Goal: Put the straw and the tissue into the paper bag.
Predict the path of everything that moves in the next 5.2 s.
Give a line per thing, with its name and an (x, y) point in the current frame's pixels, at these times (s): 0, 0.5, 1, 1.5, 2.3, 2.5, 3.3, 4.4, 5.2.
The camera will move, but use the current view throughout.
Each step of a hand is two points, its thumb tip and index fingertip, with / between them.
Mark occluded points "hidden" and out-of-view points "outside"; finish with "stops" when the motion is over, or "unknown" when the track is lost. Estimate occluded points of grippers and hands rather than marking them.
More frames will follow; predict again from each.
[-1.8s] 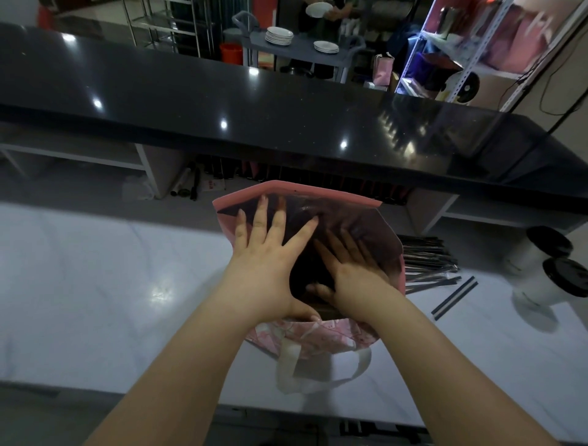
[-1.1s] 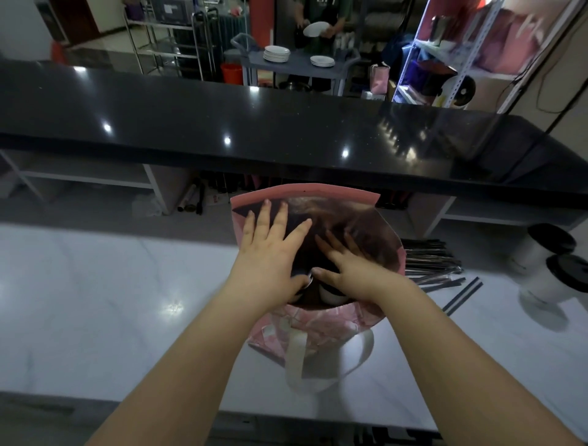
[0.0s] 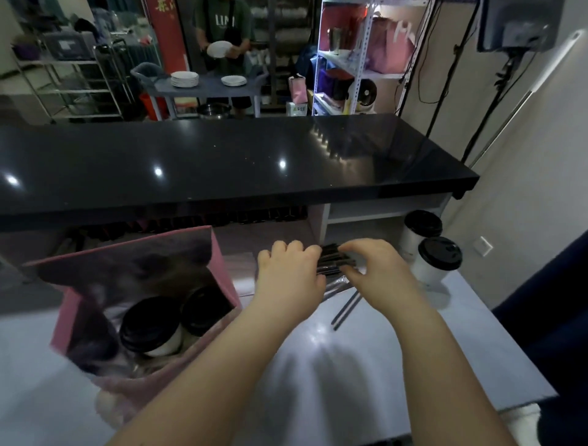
pink cat-print paper bag: (142, 322) (142, 322) (142, 322) (142, 322) (142, 322) (142, 322) (173, 317) (173, 316) (164, 325)
small bunch of wrapped black straws: hidden hidden (297, 265) (303, 258) (289, 201) (244, 186) (139, 252) hidden hidden
left hand: (321, 268)/(318, 246) (305, 291)/(302, 277) (288, 280)/(284, 265) (290, 266)/(285, 248) (263, 245)/(257, 220) (199, 257)/(197, 228) (105, 317)/(78, 242) (86, 346)/(63, 303) (40, 370)/(44, 356)
right hand: (345, 266)/(338, 249) (347, 280)/(338, 271) (310, 269)/(303, 259) (325, 252)/(319, 252) (305, 223)/(307, 232) (261, 208)/(265, 226) (144, 266)/(139, 271) (199, 281)/(198, 244) (37, 307)/(68, 308)

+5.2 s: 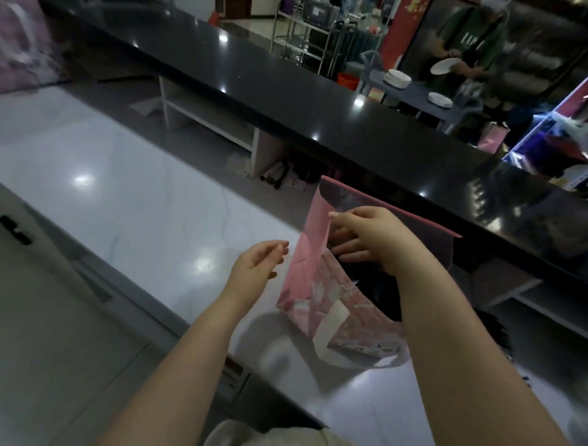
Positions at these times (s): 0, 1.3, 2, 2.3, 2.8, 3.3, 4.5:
pink cat-print paper bag: (358, 280) (356, 299) (376, 293) (372, 296) (357, 300) stops
left hand: (282, 251)/(288, 243) (288, 302)/(289, 279) (346, 270)/(350, 226) (347, 253)/(351, 241) (334, 254)/(332, 249) (337, 242)/(319, 236) (381, 247)/(378, 253)
right hand: (327, 214)/(331, 226) (323, 218)/(325, 224) (516, 283)/(514, 266) (441, 323)/(451, 292) (441, 298)/(442, 299) (430, 277)/(441, 274) (398, 261)/(386, 257)

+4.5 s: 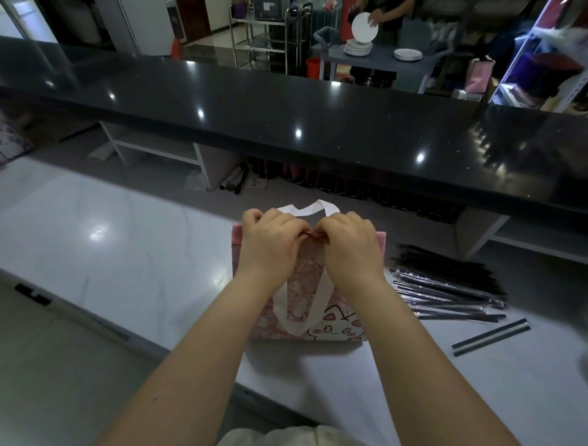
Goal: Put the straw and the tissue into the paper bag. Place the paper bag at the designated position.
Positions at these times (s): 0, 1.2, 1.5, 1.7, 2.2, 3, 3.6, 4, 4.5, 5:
pink cat-print paper bag: (308, 283) (306, 262) (299, 263) (299, 265) (277, 255) (3, 347) outside outside outside outside
left hand: (302, 226)/(306, 234) (233, 219)/(251, 216) (237, 228)/(229, 215) (247, 284)/(242, 279) (217, 309)/(215, 300) outside outside outside outside outside
right hand: (329, 235)/(318, 235) (377, 217)/(360, 216) (356, 233)/(367, 203) (346, 297)/(355, 271) (328, 289)/(340, 265) (130, 317)/(116, 283) outside outside outside outside

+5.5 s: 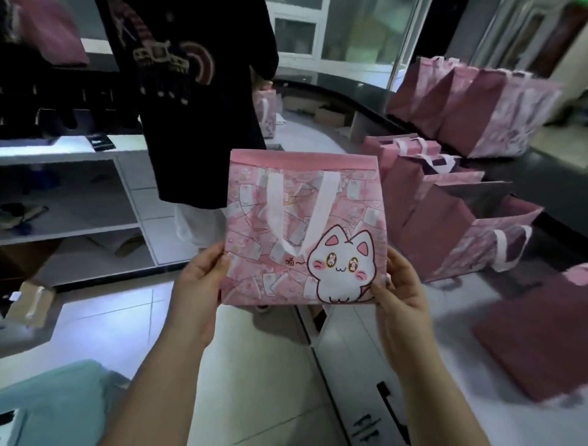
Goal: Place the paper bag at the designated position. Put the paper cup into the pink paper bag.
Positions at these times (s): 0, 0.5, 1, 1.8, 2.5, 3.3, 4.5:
pink cat-print paper bag: (305, 229) (359, 185) (480, 121) (557, 91) (523, 129) (520, 128) (534, 134)
pink cat-print paper bag: (539, 336) (539, 336) (539, 336) (539, 336) (539, 336) (539, 336) (581, 340)
left hand: (230, 257)/(235, 237) (294, 207)/(298, 192) (405, 142)/(411, 129) (532, 115)/(534, 110) (491, 141)/(491, 128) (486, 136)/(489, 130) outside/(586, 281)
right hand: (370, 277)/(377, 248) (412, 235)/(425, 208) (529, 174)/(549, 148) (537, 142)/(576, 109) (504, 155)/(547, 147) (516, 163)/(541, 154) outside

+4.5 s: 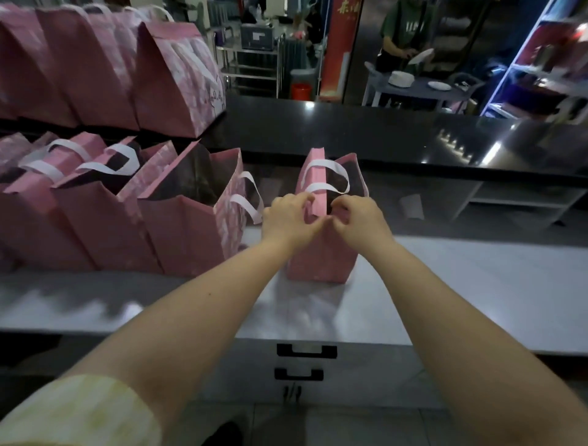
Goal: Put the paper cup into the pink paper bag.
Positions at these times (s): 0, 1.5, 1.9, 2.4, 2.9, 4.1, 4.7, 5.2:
pink cat-print paper bag: (326, 221) (336, 240) (344, 247) (370, 267) (505, 385) outside outside outside
left hand: (330, 216)/(313, 199) (284, 233)/(281, 226) (284, 261)/(284, 252) (297, 266)/(301, 259) (404, 324)/(417, 315) outside outside outside
right hand: (335, 218)/(331, 210) (341, 239)/(352, 220) (375, 273)/(391, 262) (405, 310)/(412, 303) outside outside outside outside

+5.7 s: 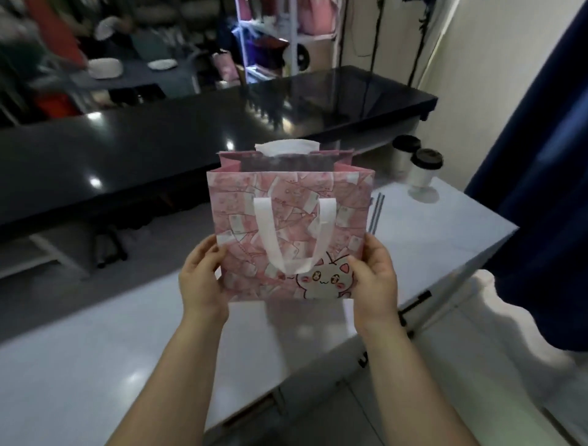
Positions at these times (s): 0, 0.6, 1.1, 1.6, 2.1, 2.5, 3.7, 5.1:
pink cat-print paper bag: (290, 228) (269, 247) stops
white paper cup with black lid: (424, 169) (424, 169) (424, 169) (424, 169) (424, 169) (424, 169) (421, 165) (329, 415)
left hand: (225, 253)/(221, 236) (237, 298)/(220, 278) (236, 339)/(223, 331) (363, 364)/(359, 326) (521, 405)/(495, 368) (506, 340)/(489, 314) (409, 184)/(396, 172) outside
right hand: (346, 258)/(356, 233) (309, 262)/(311, 245) (310, 313)/(313, 293) (397, 356)/(394, 329) (553, 415)/(541, 380) (571, 366)/(558, 340) (425, 168)/(422, 144) outside/(313, 438)

